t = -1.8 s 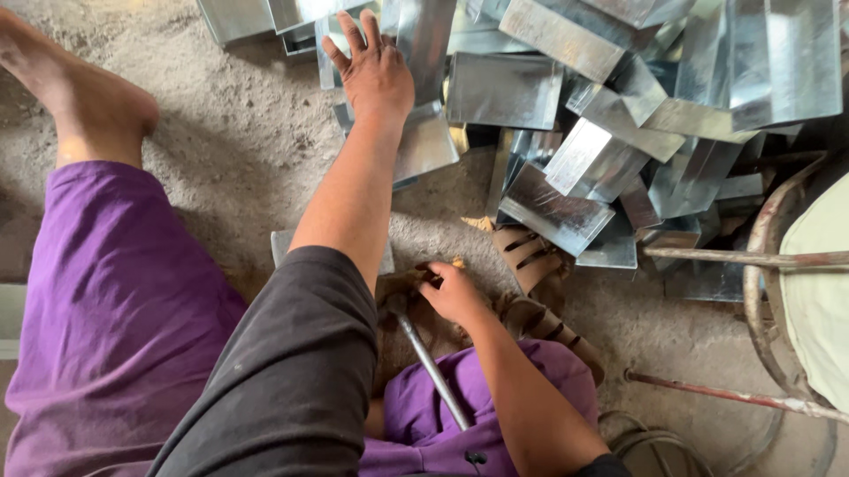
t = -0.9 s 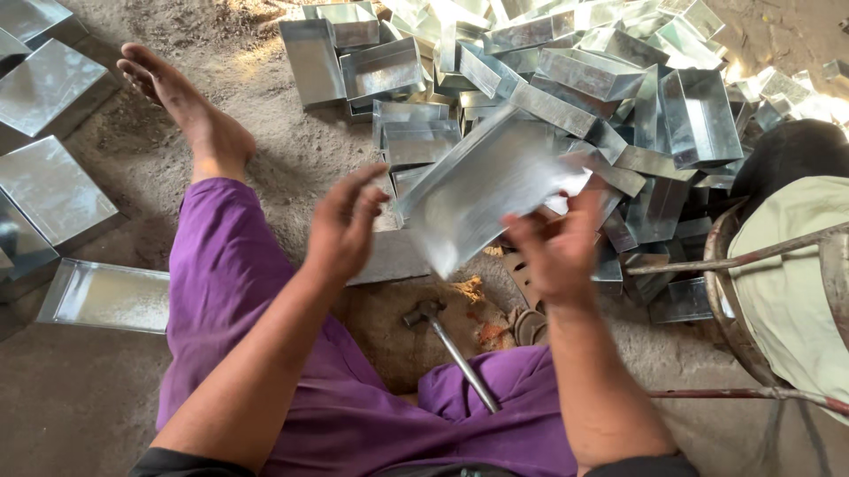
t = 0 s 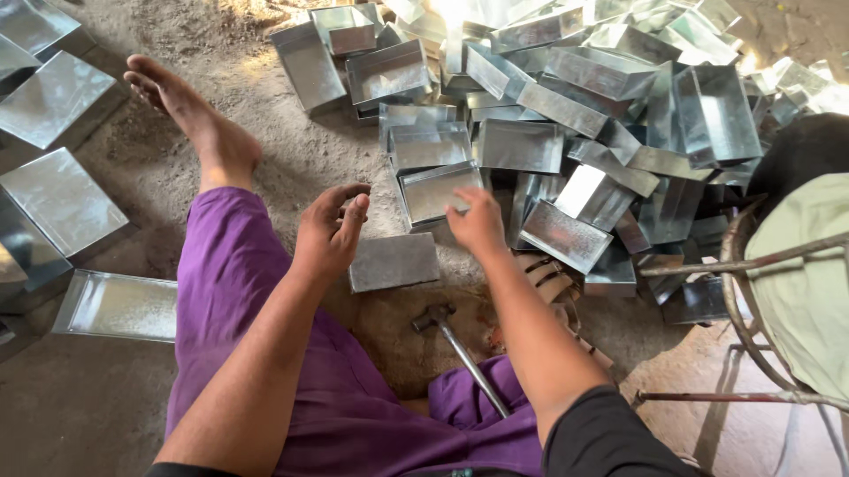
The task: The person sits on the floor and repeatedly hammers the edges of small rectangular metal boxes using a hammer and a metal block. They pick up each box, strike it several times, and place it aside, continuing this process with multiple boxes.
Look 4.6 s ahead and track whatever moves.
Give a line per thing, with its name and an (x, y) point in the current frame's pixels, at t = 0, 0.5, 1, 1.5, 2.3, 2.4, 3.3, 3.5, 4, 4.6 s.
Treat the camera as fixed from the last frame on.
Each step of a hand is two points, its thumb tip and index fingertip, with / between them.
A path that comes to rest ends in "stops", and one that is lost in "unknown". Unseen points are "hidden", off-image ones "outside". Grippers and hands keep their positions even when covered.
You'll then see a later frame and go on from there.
rectangular metal box: (438, 192) (438, 192) (438, 192) (438, 192) (438, 192) (438, 192) (428, 218) (485, 124) hidden hidden
left hand: (366, 197)/(367, 187) (407, 269)/(400, 255) (415, 342)/(403, 317) (402, 343)/(390, 317) (399, 341)/(392, 321) (400, 345)/(394, 325) (405, 352)/(403, 330) (405, 351)/(404, 330) (398, 351)/(393, 328) (412, 363)/(412, 332)
right hand: (447, 208)/(456, 193) (477, 331)/(484, 313) (468, 334)/(472, 314) (544, 283)/(547, 278) (512, 250)/(527, 236) (470, 258)/(477, 237) (467, 235)/(445, 235) (535, 160)/(516, 136) (427, 194)/(430, 149) (444, 231)/(440, 211)

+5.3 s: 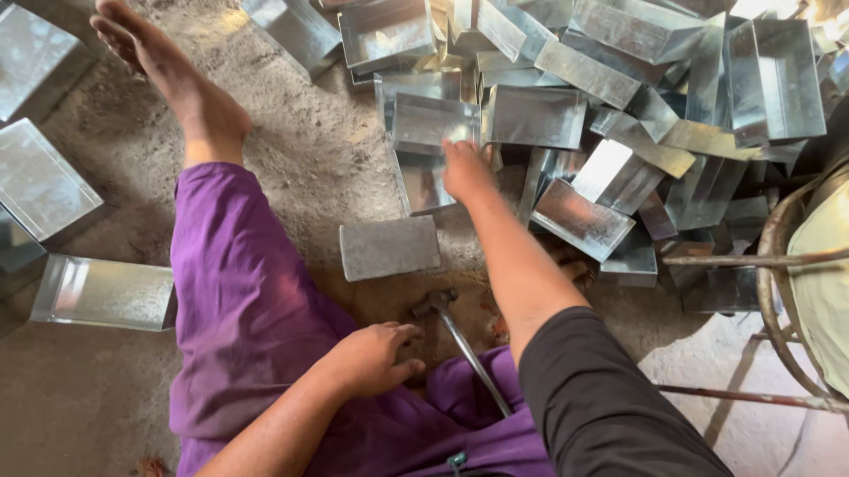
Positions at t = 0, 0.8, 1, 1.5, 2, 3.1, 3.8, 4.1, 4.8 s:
metal-handled hammer: (466, 348) (466, 348) (466, 348) (466, 348) (466, 348) (466, 348) (466, 348) (466, 348) (486, 326)
left hand: (418, 368)/(418, 332) (406, 354)/(406, 322) (408, 350)/(406, 317) (412, 358)/(412, 324) (420, 362)/(419, 327) (418, 360)/(419, 326) (427, 360)/(425, 326) (426, 352)/(423, 321) (272, 335)/(239, 307)

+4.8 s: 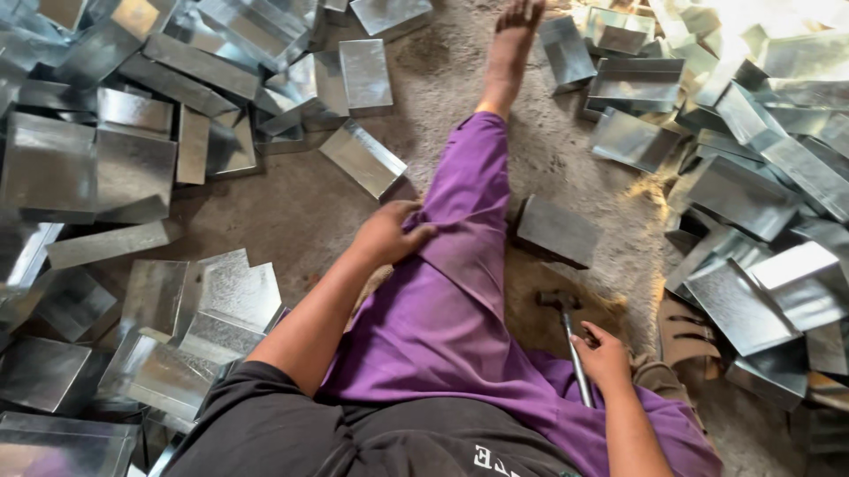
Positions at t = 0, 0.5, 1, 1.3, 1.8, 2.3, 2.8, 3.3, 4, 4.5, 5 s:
rectangular metal box: (363, 159) (363, 159) (431, 154) (535, 210) (525, 215) (528, 207) (528, 206) (507, 232) (556, 207) (554, 196) (501, 223)
metal-handled hammer: (573, 347) (570, 342) (553, 336) (547, 338) (540, 337) (618, 306) (600, 270) outside (756, 304) (675, 265) outside
left hand: (434, 232)/(418, 206) (366, 203)/(366, 193) (416, 153)/(412, 155) (555, 257)/(560, 245) (514, 258)/(554, 187) (508, 241)/(541, 177) (510, 239)/(543, 173) (531, 227)/(503, 173) (538, 253)/(545, 161) (538, 240)/(536, 160) (519, 218)/(484, 174)
right hand: (572, 339)/(585, 324) (560, 335)/(571, 318) (538, 337)/(556, 311) (538, 332)/(556, 312) (528, 319)/(536, 315) (595, 310)/(622, 289) (580, 273)/(598, 255) (808, 345)/(826, 333) (710, 303)/(716, 296) (634, 267)/(629, 272) outside

